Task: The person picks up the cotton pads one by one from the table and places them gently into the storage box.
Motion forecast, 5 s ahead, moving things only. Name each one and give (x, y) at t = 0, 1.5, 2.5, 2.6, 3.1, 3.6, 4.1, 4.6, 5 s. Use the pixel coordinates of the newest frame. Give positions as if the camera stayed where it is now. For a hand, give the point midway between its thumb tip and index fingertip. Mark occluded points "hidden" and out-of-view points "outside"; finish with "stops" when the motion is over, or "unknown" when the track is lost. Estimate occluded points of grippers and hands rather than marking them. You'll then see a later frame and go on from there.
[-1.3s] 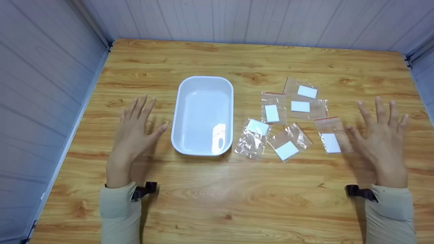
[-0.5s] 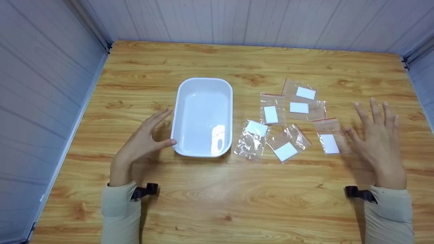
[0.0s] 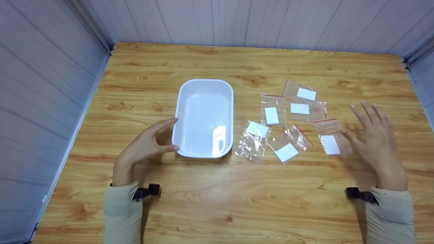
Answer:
cotton pad in clear zip bag: (289, 146) (289, 146) (286, 144) (285, 142) (297, 144) (303, 135) (301, 128) (286, 124) (270, 123)
right hand: (344, 116) (298, 127) (291, 132) (292, 131) (295, 126) (300, 120) (300, 113) (286, 110) (271, 107)

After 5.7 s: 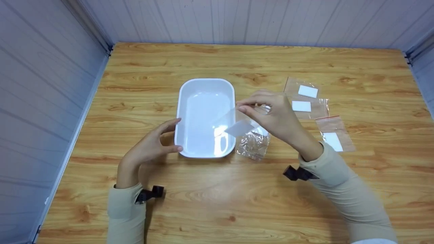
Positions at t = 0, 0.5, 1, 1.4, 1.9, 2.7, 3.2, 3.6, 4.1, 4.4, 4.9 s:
cotton pad in clear zip bag: (237, 123) (215, 131) (208, 137) (208, 140) (209, 134) stops
right hand: (236, 106) (211, 115) (201, 122) (198, 127) (198, 121) (221, 122) (235, 124) (243, 129) (249, 137) (251, 141) (254, 147)

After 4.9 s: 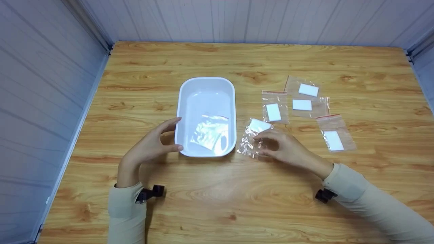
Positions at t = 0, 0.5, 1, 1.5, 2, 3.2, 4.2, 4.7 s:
cotton pad in clear zip bag: (254, 136) (254, 136) (254, 136) (255, 134) (256, 130) (259, 120) (228, 119) (214, 120)
right hand: (255, 146) (252, 149) (251, 148) (254, 141) (259, 133) (266, 116) (238, 114) (220, 116)

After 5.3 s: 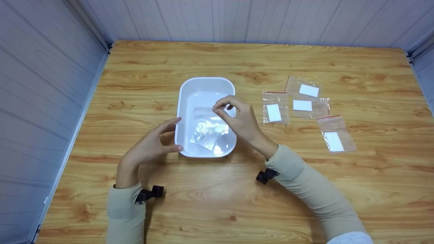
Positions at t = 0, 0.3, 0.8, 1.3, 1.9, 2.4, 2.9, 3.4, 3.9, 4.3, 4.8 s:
cotton pad in clear zip bag: (205, 114) (204, 110) (204, 107) (204, 108) (205, 113) (210, 123) stops
right hand: (211, 108) (210, 104) (210, 99) (210, 100) (209, 103) (213, 102) (226, 96) (244, 90) (258, 87) (265, 86) (271, 88)

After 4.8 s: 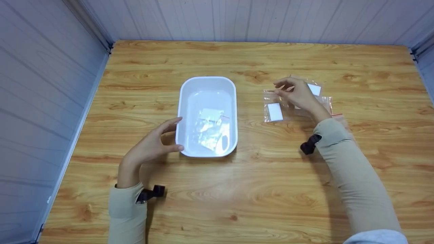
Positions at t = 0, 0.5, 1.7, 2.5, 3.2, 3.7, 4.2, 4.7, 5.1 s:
cotton pad in clear zip bag: (276, 108) (276, 107) (273, 106) (272, 105) (273, 102) (277, 100) (275, 96) (267, 96) (251, 102)
right hand: (272, 87) (275, 90) (275, 94) (275, 93) (280, 88) (284, 87) (285, 86) (280, 87) (264, 91)

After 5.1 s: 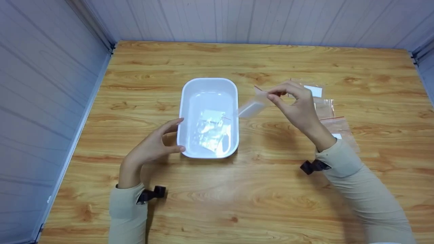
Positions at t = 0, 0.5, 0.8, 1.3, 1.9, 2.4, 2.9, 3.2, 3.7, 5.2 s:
cotton pad in clear zip bag: (254, 104) (230, 115) (220, 121) (208, 133) (202, 139) (202, 138) (202, 138) (208, 137) stops
right hand: (266, 93) (243, 102) (230, 109) (213, 121) (204, 128) (202, 126) (201, 126) (204, 123) (212, 124) (272, 123)

